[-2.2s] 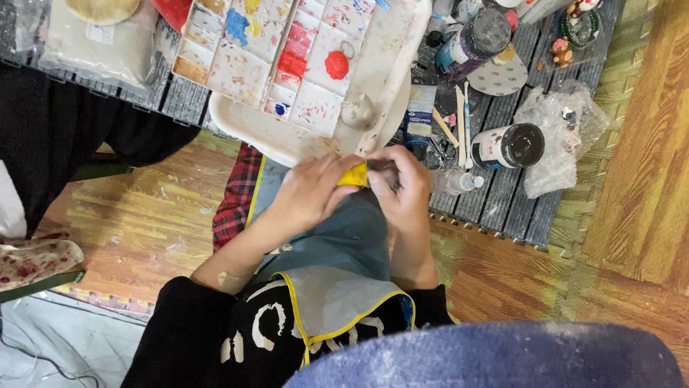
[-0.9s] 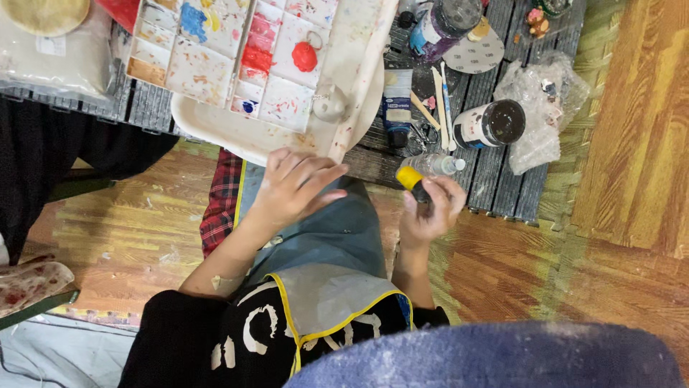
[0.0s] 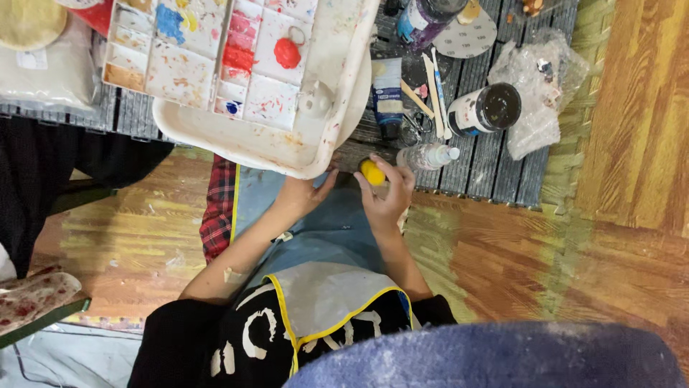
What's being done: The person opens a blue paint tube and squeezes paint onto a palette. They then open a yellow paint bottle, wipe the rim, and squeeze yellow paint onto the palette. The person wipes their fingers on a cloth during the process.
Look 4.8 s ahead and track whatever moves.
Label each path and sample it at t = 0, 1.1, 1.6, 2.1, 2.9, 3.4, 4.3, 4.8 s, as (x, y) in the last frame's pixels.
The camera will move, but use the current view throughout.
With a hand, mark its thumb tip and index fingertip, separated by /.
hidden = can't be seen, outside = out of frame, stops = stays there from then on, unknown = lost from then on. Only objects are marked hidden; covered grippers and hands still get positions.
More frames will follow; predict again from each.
small yellow paint bottle: (372, 172) (363, 183) (371, 169) (352, 205) (360, 217) (412, 212) (366, 186) (315, 190)
black paint bottle cap: hidden hidden (384, 177) (366, 201) hidden hidden (384, 196) hidden
left hand: (334, 175)/(332, 160) (332, 172)/(333, 157) (359, 172)/(366, 153) (341, 147)/(382, 155) (323, 157)/(353, 157) (339, 155)/(364, 159) (350, 176)/(365, 174) (206, 163)/(237, 155)
right hand: (355, 171)/(375, 159) (352, 187)/(371, 170) (361, 184)/(381, 159) (388, 199)/(391, 185) (406, 209)/(399, 201) (384, 212)/(386, 204) (359, 196)/(376, 181) (294, 186)/(303, 166)

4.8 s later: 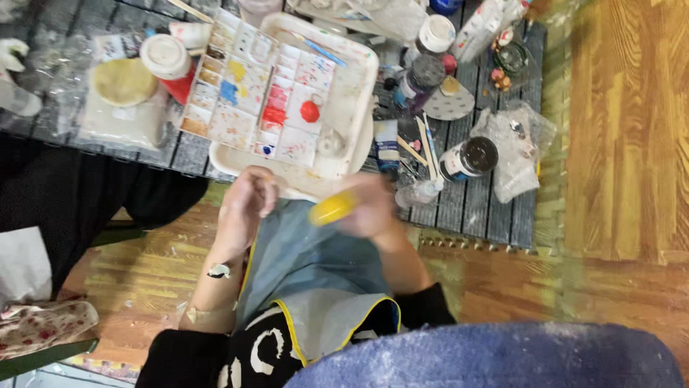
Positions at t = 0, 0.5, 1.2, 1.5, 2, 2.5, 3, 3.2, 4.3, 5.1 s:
small yellow paint bottle: (333, 208) (337, 210) (310, 189) (307, 194) (317, 199) (305, 205) (291, 196) (298, 189) (277, 178) (277, 160)
black paint bottle cap: hidden hidden (331, 181) (319, 181) (313, 183) (306, 185) (299, 188) (304, 174) (273, 164) (281, 146)
left hand: (248, 182)/(272, 179) (251, 173)/(265, 183) (320, 202)/(314, 178) (324, 205)/(313, 180) (331, 213)/(332, 203) (326, 216)/(322, 204) (313, 211)/(325, 179) (318, 201)/(311, 179) (304, 189)/(300, 167) (306, 171)/(284, 149)
right hand: (316, 204)/(325, 187) (313, 188)/(323, 174) (318, 186)/(328, 169) (304, 183)/(321, 172) (318, 178)/(322, 181) (307, 182)/(316, 178) (307, 206)/(296, 181) (306, 199)/(301, 168) (302, 185)/(282, 150) (307, 171)/(311, 108)

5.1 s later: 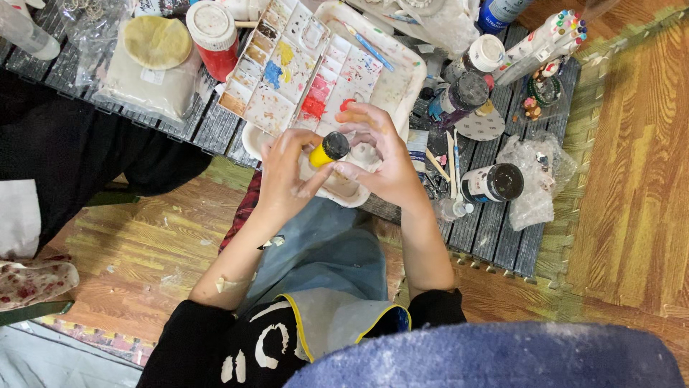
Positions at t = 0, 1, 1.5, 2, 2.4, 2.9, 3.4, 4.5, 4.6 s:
small yellow paint bottle: (321, 156) (397, 104) (387, 106) stops
black paint bottle cap: (336, 145) (413, 96) (398, 98) stops
crumpled white tissue: (207, 88) (207, 88) (207, 88) (193, 100) (182, 109) (308, 156) (333, 161) (285, 187) (291, 184)
left hand: (334, 167)/(317, 142) (295, 152)/(277, 129) (244, 143)/(223, 125) (235, 119)/(222, 94) (199, 115)/(190, 103) (303, 175)/(290, 142) (289, 177)/(293, 157) (272, 173)/(299, 171) (281, 169)/(306, 169)
right hand: (338, 169)/(355, 105) (396, 113)/(437, 66) (389, 110)/(423, 65) (465, 142)/(423, 84) (420, 133)/(349, 95) (320, 149)/(309, 123) (341, 143)/(328, 141) (293, 187)/(288, 167) (298, 183)/(295, 169)

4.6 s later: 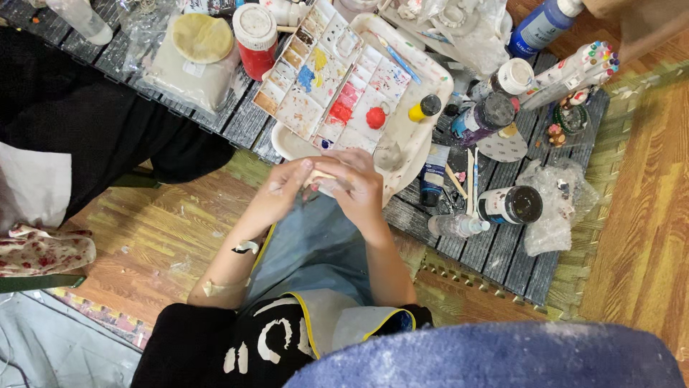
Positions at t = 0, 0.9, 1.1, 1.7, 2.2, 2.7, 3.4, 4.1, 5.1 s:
small yellow paint bottle: (418, 112) (418, 112) (418, 112) (418, 112) (421, 111) (413, 138) (409, 138) (403, 141) (411, 149)
black paint bottle cap: (431, 105) (431, 105) (431, 105) (431, 105) (434, 104) (435, 127) (423, 130) (418, 135) (422, 137)
crumpled white tissue: (318, 178) (357, 158) (361, 161) (325, 148) (329, 148) (390, 131) (392, 146) (383, 146) (403, 167)
left hand: (309, 163)/(331, 166) (348, 171)/(350, 155) (350, 178)/(351, 164) (318, 155)/(314, 145) (321, 157)/(316, 146) (378, 146)/(379, 126) (388, 154)/(387, 143) (388, 160)/(392, 126) (384, 172)/(390, 152)
right hand: (322, 179)/(322, 164) (366, 171)/(345, 142) (360, 165)/(350, 155) (431, 132)/(450, 83) (417, 124)/(449, 85) (408, 159)/(436, 101) (402, 158)/(447, 106) (397, 158)/(463, 106) (401, 170)/(423, 148)

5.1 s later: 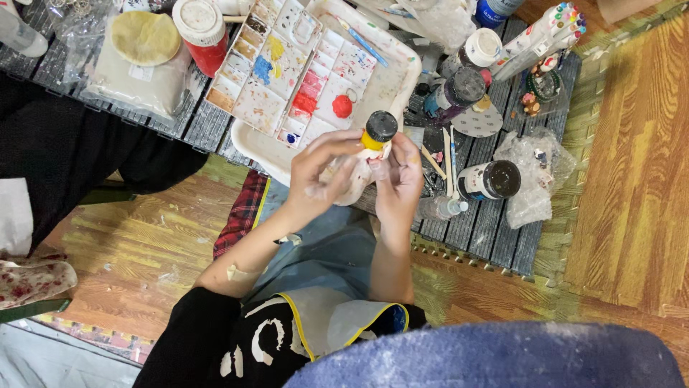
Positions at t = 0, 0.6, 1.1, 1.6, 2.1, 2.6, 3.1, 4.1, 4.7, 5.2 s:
small yellow paint bottle: (372, 139) (369, 147) (357, 130) (361, 139) (364, 143) (369, 150) (375, 144) (377, 143) (374, 147) (360, 133)
black paint bottle cap: (381, 126) (386, 141) (361, 112) (364, 120) (373, 130) (376, 132) (390, 130) (391, 132) (374, 135) (360, 113)
crumpled white tissue: (372, 155) (381, 164) (369, 162) (380, 145) (375, 156) (391, 150) (391, 155) (391, 159) (392, 153) (429, 159)
left hand: (354, 163)/(357, 141) (365, 165)/(364, 142) (354, 147)/(347, 124) (346, 147)/(355, 120) (358, 162)/(361, 129) (356, 164)/(363, 145) (377, 162)/(364, 135) (377, 162)/(364, 144) (370, 163)/(373, 139) (356, 150)/(359, 122)
right hand: (373, 158)/(394, 132) (381, 160)/(389, 147) (370, 170)/(373, 158) (380, 155)/(387, 144) (375, 156)/(383, 137) (386, 155)/(384, 144) (387, 160)/(387, 145) (375, 159)/(393, 142) (382, 158)/(393, 141) (424, 162)/(437, 149)

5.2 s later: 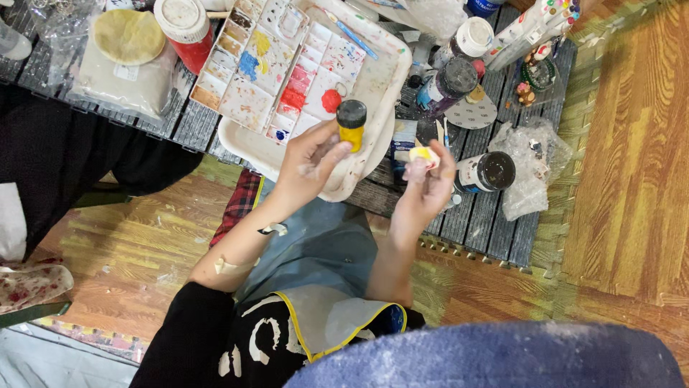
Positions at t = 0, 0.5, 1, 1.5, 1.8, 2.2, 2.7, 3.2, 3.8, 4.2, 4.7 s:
small yellow paint bottle: (351, 134) (345, 145) (349, 150) (342, 149) (345, 154) (348, 162) (339, 159) (285, 132) (280, 133) (265, 113) (242, 121)
black paint bottle cap: (351, 113) (350, 126) (357, 136) (350, 133) (359, 146) (363, 156) (386, 142) (374, 141) (370, 129) (362, 131) (362, 132)
crumpled white tissue: (423, 157) (377, 159) (363, 164) (400, 155) hidden hidden hidden hidden hidden hidden hidden
left hand: (349, 150)/(351, 121) (341, 158)/(343, 127) (349, 164)/(347, 132) (347, 161)/(338, 130) (350, 167)/(341, 137) (346, 178)/(349, 144) (334, 173)/(334, 143) (284, 150)/(275, 122) (279, 147)/(270, 120) (268, 129)/(256, 101) (242, 135)/(230, 109)
right hand: (418, 160)/(432, 147) (375, 156)/(383, 148) (366, 157)/(370, 154) (409, 160)/(412, 151) (387, 157)/(396, 139) (360, 169)/(365, 137) (396, 151)/(396, 122) (375, 155)/(388, 131) (369, 142)/(378, 119) (365, 145)/(373, 120) (365, 145)/(373, 120)

